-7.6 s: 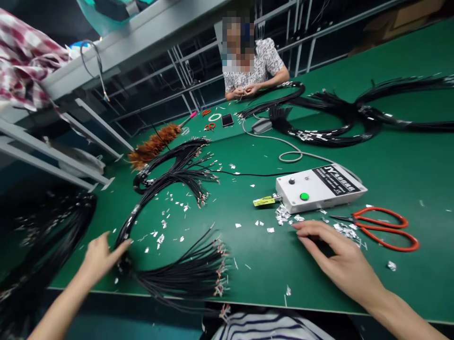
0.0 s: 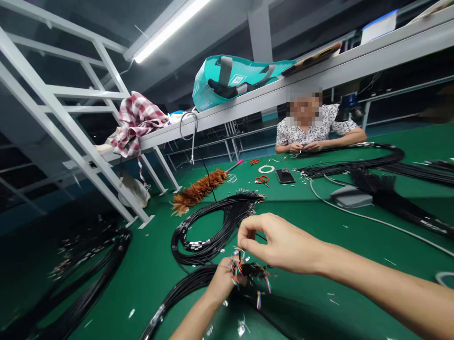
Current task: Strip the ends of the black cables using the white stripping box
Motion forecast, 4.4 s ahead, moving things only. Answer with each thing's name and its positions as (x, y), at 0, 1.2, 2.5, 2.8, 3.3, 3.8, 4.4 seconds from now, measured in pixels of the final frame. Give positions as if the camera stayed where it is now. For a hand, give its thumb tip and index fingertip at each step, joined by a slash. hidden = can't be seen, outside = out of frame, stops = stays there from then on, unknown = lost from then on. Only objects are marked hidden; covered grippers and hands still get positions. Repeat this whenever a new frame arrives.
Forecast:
black cable bundle with white labels: (181, 288) (236, 307) (239, 300) (244, 302) (250, 308) (264, 318) (267, 311)
left hand: (253, 269)/(251, 268) outside outside outside outside outside outside
right hand: (246, 243)/(245, 254) outside outside outside outside outside outside

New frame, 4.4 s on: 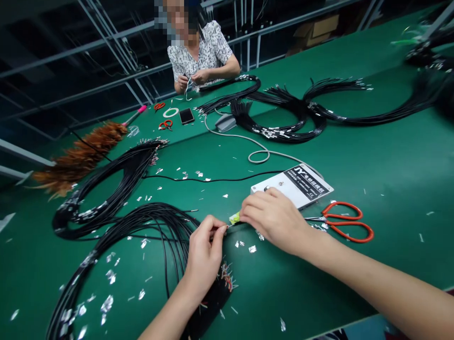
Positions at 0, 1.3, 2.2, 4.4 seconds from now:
black cable bundle with white labels: (117, 231) (126, 231) (102, 248) (61, 265)
left hand: (224, 225)/(226, 236) (225, 220)/(229, 228) (218, 260)/(224, 268) (127, 215)/(123, 222)
right hand: (237, 216)/(242, 219) (245, 212)/(246, 215) (296, 238)/(283, 238) unknown

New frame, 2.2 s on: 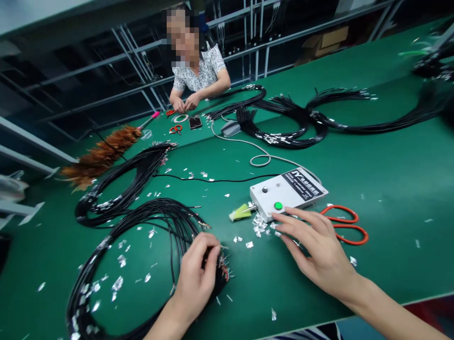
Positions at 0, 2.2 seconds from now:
black cable bundle with white labels: (124, 225) (90, 240)
left hand: (217, 247)/(222, 254) (142, 204)/(139, 210)

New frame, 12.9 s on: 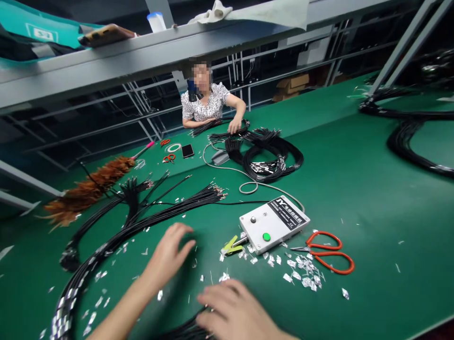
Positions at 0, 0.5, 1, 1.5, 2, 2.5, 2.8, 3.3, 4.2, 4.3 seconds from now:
black cable bundle with white labels: (82, 279) (61, 312) (76, 312) (88, 293) stops
single black cable: hidden hidden (173, 329) (196, 292) (194, 282) (192, 283) (191, 286) (194, 284) (171, 313) (167, 311)
left hand: (191, 239)/(192, 233) outside/(166, 329) (178, 323)/(180, 337) (211, 278)/(216, 283) (212, 271)/(211, 281) (212, 268)/(209, 282) (211, 270)/(207, 286) (215, 267)/(216, 265) (210, 269)/(215, 279) (210, 262)/(213, 271)
right hand: (201, 328)/(200, 316) (236, 237)/(228, 237) (238, 282)/(226, 276) (233, 293)/(227, 297) (210, 266)/(210, 268) (208, 264)/(212, 267) (201, 266)/(207, 272) (207, 268)/(214, 275) (217, 264)/(226, 271) (222, 253)/(228, 254)

